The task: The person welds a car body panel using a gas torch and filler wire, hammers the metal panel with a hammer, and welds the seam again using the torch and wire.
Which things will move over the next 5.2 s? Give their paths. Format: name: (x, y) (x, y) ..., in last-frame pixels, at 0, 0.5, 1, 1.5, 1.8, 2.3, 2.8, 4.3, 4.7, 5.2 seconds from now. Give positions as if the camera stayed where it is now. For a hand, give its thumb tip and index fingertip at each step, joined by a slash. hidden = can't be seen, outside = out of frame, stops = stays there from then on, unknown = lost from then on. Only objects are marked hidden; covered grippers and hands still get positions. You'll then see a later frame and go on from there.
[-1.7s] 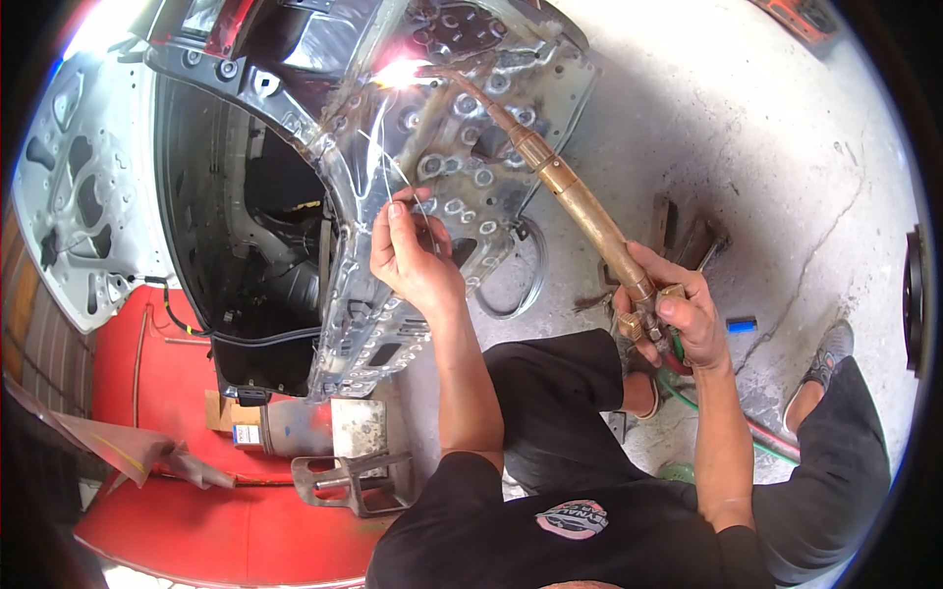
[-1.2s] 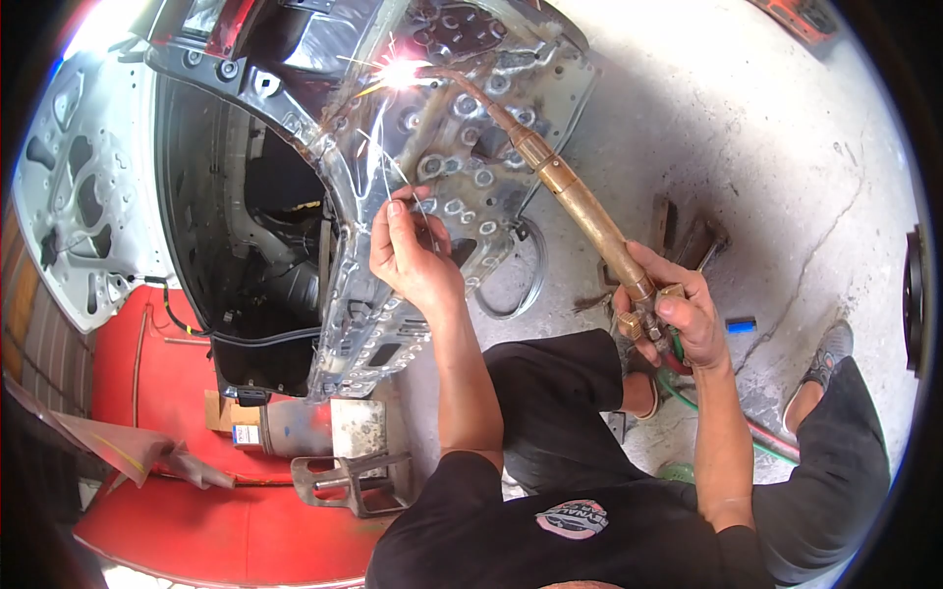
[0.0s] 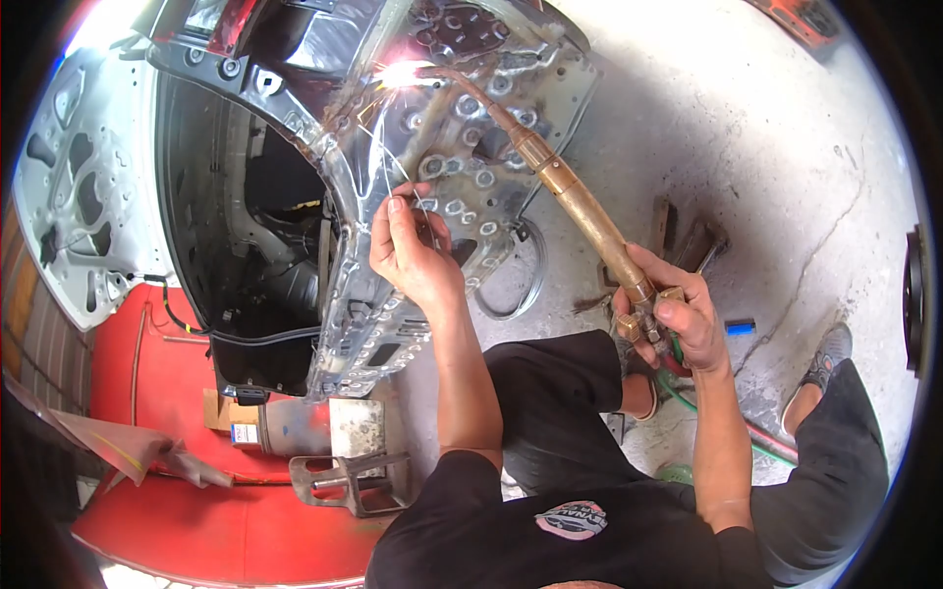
brass gas welding torch: (579, 202) (576, 202) (684, 190) (667, 248) (667, 255) (659, 274) (653, 270) (561, 232) stops
thin bent filler wire: (390, 152) (390, 152) (462, 167) (571, 206) (508, 202) (318, 259) (389, 202) (323, 197) stops
left hand: (391, 201)/(411, 188) (391, 199)/(411, 186) (447, 214)/(466, 204) (542, 237)/(549, 212) (469, 228)/(483, 214) (298, 313)/(298, 265) (413, 258)/(417, 225) (323, 250)/(332, 225) stops
right hand: (664, 304)/(622, 252) (663, 304)/(621, 252) (692, 298)/(695, 224) (646, 358)/(690, 280) (649, 369)/(689, 289) (648, 410)/(694, 309) (653, 414)/(686, 312) (612, 356)/(602, 279) (612, 355)/(603, 278) (619, 349)/(609, 274)

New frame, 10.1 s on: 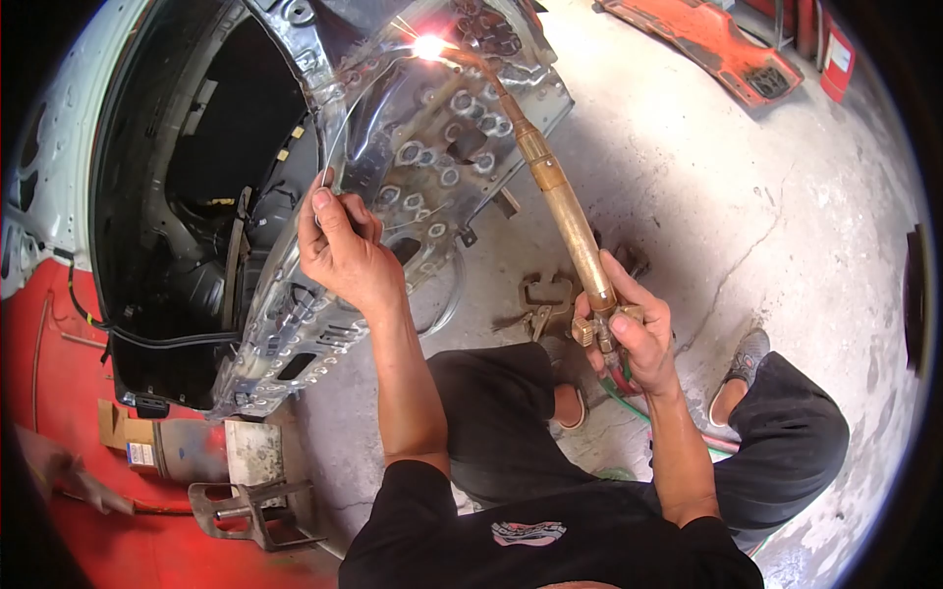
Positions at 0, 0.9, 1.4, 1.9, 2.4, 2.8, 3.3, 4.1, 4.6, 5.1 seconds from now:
brass gas welding torch: (566, 212) (565, 213) (564, 211) (563, 211) (563, 210) (562, 210) (562, 210) (562, 211) (611, 291) (582, 281)
thin bent filler wire: (336, 133) (336, 132) (336, 132) (336, 132) (335, 131) (333, 132) (332, 132) (338, 138) (512, 215) (604, 270)
right hand: (619, 316)/(593, 259) (618, 317)/(592, 260) (617, 316)/(591, 258) (616, 318)/(591, 257) (615, 316)/(592, 259) (615, 317)/(589, 259) (614, 317)/(590, 257) (615, 320)/(593, 258) (596, 351)/(617, 302) (649, 320)/(647, 323)

